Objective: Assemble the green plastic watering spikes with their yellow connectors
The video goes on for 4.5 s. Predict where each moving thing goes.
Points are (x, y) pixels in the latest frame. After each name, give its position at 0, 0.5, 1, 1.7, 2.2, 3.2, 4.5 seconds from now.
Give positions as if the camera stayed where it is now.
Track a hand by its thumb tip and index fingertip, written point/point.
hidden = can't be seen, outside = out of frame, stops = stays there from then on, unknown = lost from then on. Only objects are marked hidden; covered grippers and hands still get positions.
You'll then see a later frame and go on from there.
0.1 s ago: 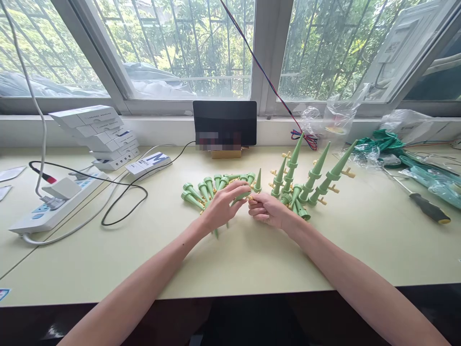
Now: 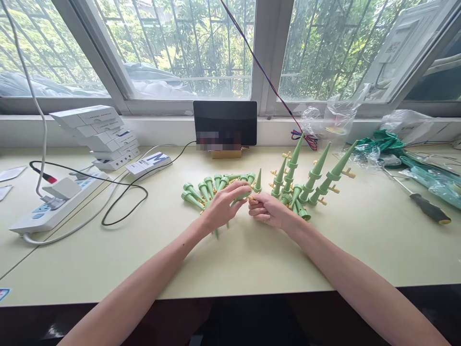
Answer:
left hand: (246, 198)/(253, 195) (248, 201)/(245, 185) (249, 201)/(245, 186) (248, 198)/(247, 185) (247, 198)/(249, 186) (250, 200)/(249, 184) (245, 191)/(246, 186)
right hand: (247, 195)/(258, 202) (246, 189)/(252, 201) (247, 192)/(254, 203) (247, 191)/(255, 203) (246, 190)/(258, 202) (247, 189)/(257, 202) (251, 185)/(253, 204)

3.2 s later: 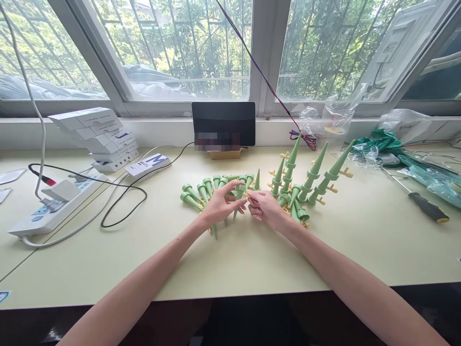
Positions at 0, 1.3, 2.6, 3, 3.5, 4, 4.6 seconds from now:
green plastic watering spike: (238, 199) (238, 199) (236, 191) (244, 188) (253, 186) (288, 144) (285, 147)
left hand: (249, 200)/(248, 184) (243, 192)/(245, 187) (235, 182)/(233, 192) (242, 187)/(237, 194) (238, 185)/(234, 216) (244, 190)/(234, 218) (245, 192)/(237, 217)
right hand: (245, 190)/(256, 203) (249, 185)/(252, 204) (242, 194)/(243, 191) (254, 183)/(254, 187) (263, 178)/(263, 184) (290, 128)/(295, 141) (282, 135)/(290, 147)

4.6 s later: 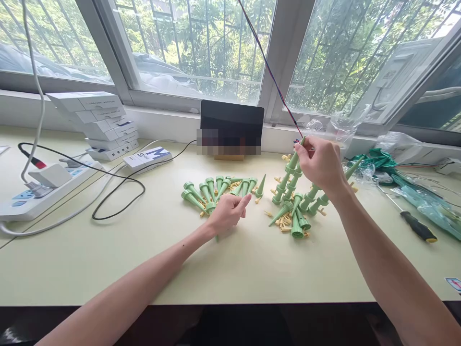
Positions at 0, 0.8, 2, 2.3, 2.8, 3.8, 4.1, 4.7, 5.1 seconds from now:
green plastic watering spike: (261, 186) (261, 186) (261, 186) (261, 186) (261, 186) (260, 188) (253, 194) (248, 190) (248, 190)
left hand: (251, 195)/(241, 220) (252, 196)/(242, 220) (253, 203)/(237, 218) (251, 207)/(237, 216) (249, 206)/(246, 218) (251, 203)/(251, 201) (255, 207)/(249, 194) (254, 202)/(247, 199) (254, 203)/(244, 203)
right hand: (295, 144)/(301, 156) (292, 155)/(297, 164) (278, 175)/(275, 178) (261, 197)/(258, 198) (263, 196)/(256, 185) (264, 194)/(254, 185) (259, 200)/(250, 191) (262, 200)/(255, 191) (259, 204)/(253, 194)

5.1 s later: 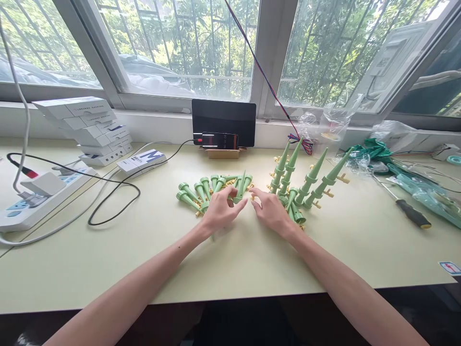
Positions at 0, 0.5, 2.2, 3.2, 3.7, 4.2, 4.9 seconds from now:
green plastic watering spike: (241, 187) (243, 194) (243, 207) (244, 208) stops
left hand: (248, 201)/(238, 201) (250, 204)/(241, 202) (250, 218)/(248, 194) (251, 221)/(249, 202) stops
right hand: (254, 201)/(247, 191) (253, 195)/(249, 192) (238, 177)/(232, 178) (234, 186)/(225, 188) (235, 189)/(227, 191) unknown

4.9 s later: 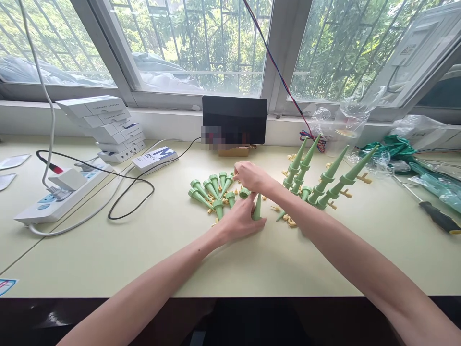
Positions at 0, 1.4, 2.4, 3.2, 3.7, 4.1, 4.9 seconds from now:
green plastic watering spike: (257, 208) (256, 189) (255, 190) (256, 188) (255, 192) stops
small yellow connector: (236, 171) (264, 196) (264, 195) (264, 198) (263, 200) stops
left hand: (264, 220)/(261, 202) (266, 202)/(258, 200) (266, 203)/(255, 202) (264, 204)/(259, 198) (264, 208)/(255, 202) stops
right hand: (236, 177)/(238, 179) (266, 197)/(263, 197) (265, 197)/(264, 194) (266, 197)/(266, 203) (265, 200)/(267, 206) (265, 201)/(268, 208) (266, 200)/(271, 211)

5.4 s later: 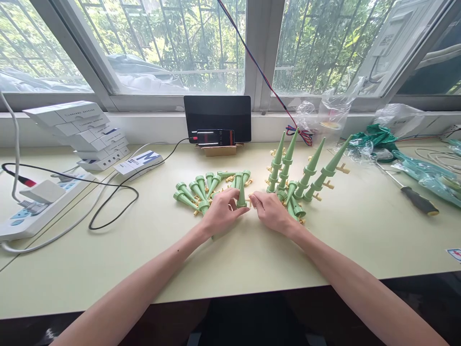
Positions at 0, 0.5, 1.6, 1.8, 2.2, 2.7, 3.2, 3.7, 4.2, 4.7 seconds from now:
right hand: (251, 196)/(259, 208) (251, 195)/(251, 202) (253, 196)/(252, 204) (253, 196)/(254, 205) (253, 195)/(256, 207) (252, 194)/(258, 208) (248, 197)/(246, 197) (250, 198)/(252, 208) (250, 196)/(257, 209) (250, 193)/(256, 209)

